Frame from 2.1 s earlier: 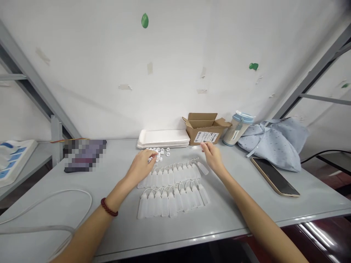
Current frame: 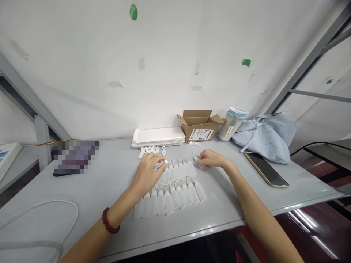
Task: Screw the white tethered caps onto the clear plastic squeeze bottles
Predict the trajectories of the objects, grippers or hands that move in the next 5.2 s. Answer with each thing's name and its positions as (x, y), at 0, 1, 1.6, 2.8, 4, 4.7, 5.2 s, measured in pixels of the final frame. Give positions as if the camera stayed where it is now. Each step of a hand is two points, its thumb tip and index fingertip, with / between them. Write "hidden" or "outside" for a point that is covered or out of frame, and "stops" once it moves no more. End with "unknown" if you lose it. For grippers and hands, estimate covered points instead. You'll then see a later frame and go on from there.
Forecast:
clear plastic squeeze bottle: (199, 162) (177, 163) (177, 162) (176, 164) (175, 164) (177, 162) (193, 146)
white plastic cap: (166, 161) (168, 162) (168, 161) (169, 163) (167, 163) (171, 161) (188, 145)
left hand: (166, 163)/(167, 162) (170, 163)/(171, 162) (170, 164)/(167, 165) (171, 162)/(169, 167) (169, 159)/(168, 174) (166, 161)/(166, 159) (148, 156)/(152, 154)
right hand: (198, 162)/(203, 164) (176, 166)/(176, 163) (176, 166)/(177, 164) (176, 166)/(173, 163) (176, 167)/(171, 161) (178, 162)/(176, 158) (194, 148)/(190, 145)

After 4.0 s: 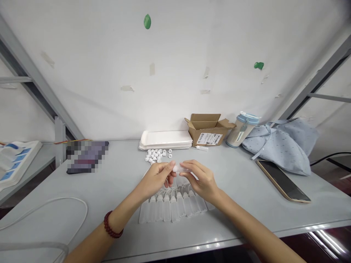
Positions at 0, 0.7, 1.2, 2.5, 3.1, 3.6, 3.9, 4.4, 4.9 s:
clear plastic squeeze bottle: (183, 169) (185, 168) (201, 151) (204, 150) stops
clear plastic squeeze bottle: (199, 173) (199, 173) (199, 173) (199, 173) (199, 173) (203, 164) (199, 160) (184, 166) (185, 167)
white plastic cap: (175, 168) (179, 166) (195, 150) (199, 150) stops
white plastic cap: hidden hidden hidden (157, 159) (160, 155) (168, 162) (173, 166) (176, 165) (177, 166)
left hand: (177, 163)/(175, 178) (173, 165)/(173, 163) (155, 159)/(158, 156) (159, 162)/(160, 160) (161, 157)/(162, 155) (169, 165)/(170, 163) (175, 169)/(175, 167) (178, 167)/(178, 164) (178, 168)/(180, 164)
right hand: (184, 172)/(179, 166) (185, 167)/(183, 163) (201, 152)/(198, 149) (206, 153)/(201, 152) (200, 169)/(209, 174) (201, 164)/(207, 166) (192, 160)/(195, 159) (184, 167)/(183, 165) (183, 169)/(184, 166)

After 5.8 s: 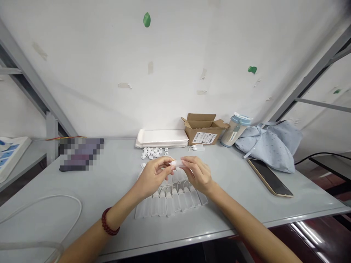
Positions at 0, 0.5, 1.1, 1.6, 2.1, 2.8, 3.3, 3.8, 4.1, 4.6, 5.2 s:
clear plastic squeeze bottle: (180, 164) (180, 165) (180, 167) (180, 168) (182, 169) (178, 167) (179, 166) (198, 150) (198, 152) (201, 150) (202, 152)
white plastic cap: (173, 164) (174, 164) (174, 166) (174, 167) (175, 168) (173, 167) (176, 165) (193, 149) (193, 152) (197, 150) (197, 151)
white plastic cap: (143, 165) (143, 165) (143, 165) (143, 165) (143, 165) (143, 165) (143, 165) (144, 164) (143, 161) (152, 156) (160, 165)
left hand: (176, 166)/(177, 165) (175, 162)/(174, 176) (176, 164)/(173, 178) (176, 164)/(172, 179) (178, 168)/(175, 178) (177, 166)/(173, 177) (177, 168)/(173, 177) (143, 165)/(147, 166) (142, 163)/(145, 165) (153, 159)/(152, 158) (161, 165)/(161, 166)
right hand: (184, 165)/(182, 165) (183, 165)/(182, 165) (179, 169)/(179, 167) (180, 169)/(179, 166) (179, 172)/(178, 170) (177, 172)/(176, 167) (181, 162)/(184, 174) (198, 152)/(193, 150) (199, 155)/(194, 151) (204, 152)/(199, 150) (191, 168)/(198, 171)

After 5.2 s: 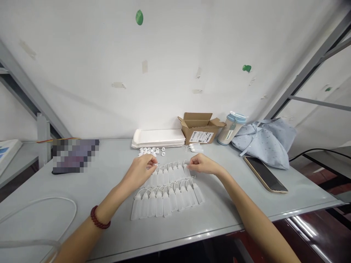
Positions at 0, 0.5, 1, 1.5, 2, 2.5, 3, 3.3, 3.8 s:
clear plastic squeeze bottle: (187, 172) (187, 170) (187, 171) (188, 168) (189, 167) (189, 166) (186, 161) (176, 169) (177, 170)
white plastic cap: (155, 165) (156, 165) (156, 165) (156, 165) (157, 165) (157, 165) (165, 161) (168, 160) (169, 162)
left hand: (157, 165)/(157, 166) (157, 165)/(157, 167) (157, 165)/(157, 167) (156, 165)/(156, 166) (157, 165)/(157, 167) (158, 166)/(158, 168) (164, 160)/(163, 158) (168, 159)/(167, 157) (169, 162)/(169, 159)
right hand: (188, 167)/(195, 170) (187, 169)/(188, 165) (186, 169)/(186, 167) (186, 167)/(185, 163) (187, 165)/(185, 162) (188, 165)/(186, 161) (183, 159)/(180, 156) (176, 166)/(172, 166) (176, 163)/(175, 160)

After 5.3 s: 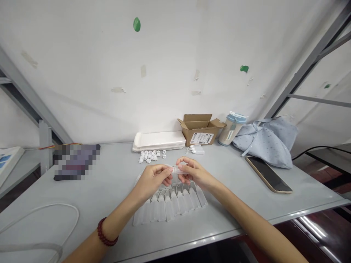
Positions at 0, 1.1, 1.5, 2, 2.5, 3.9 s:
clear plastic squeeze bottle: (180, 170) (180, 172) (180, 171) (178, 172) (178, 171) (200, 151)
white plastic cap: (174, 169) (176, 171) (175, 170) (173, 172) (173, 172) (194, 150)
left hand: (174, 168)/(174, 173) (178, 174)/(175, 186) (178, 171)/(174, 181) (176, 168)/(174, 187) (176, 174)/(171, 184) (143, 163)/(146, 161)
right hand: (178, 165)/(178, 167) (179, 164)/(178, 169) (178, 167)/(178, 172) (179, 166)/(177, 171) (180, 163)/(181, 171) (202, 151)/(199, 148)

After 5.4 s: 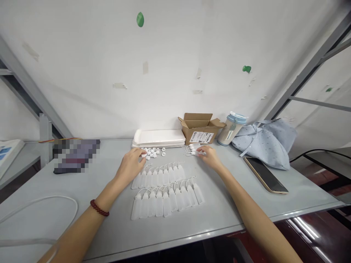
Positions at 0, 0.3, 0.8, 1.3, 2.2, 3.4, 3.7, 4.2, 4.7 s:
clear plastic squeeze bottle: (182, 172) (182, 172) (182, 172) (184, 168) (176, 167) stops
white plastic cap: hidden (148, 156) (153, 158) (157, 159) (169, 162) (170, 167) stops
left hand: (144, 157)/(146, 155) (147, 156)/(150, 155) (153, 159)/(157, 157) (158, 161)/(160, 159) (169, 162)/(167, 160) (172, 164)/(168, 178) (174, 167)/(169, 179) (172, 164)/(169, 179) (174, 166)/(173, 173)
right hand: (199, 155)/(196, 153) (197, 155)/(195, 153) (182, 169)/(183, 170) (185, 165)/(189, 170) (174, 169)/(176, 168) (178, 168)/(174, 168) (179, 168)/(174, 169) (179, 167)/(174, 170) (179, 164)/(175, 172)

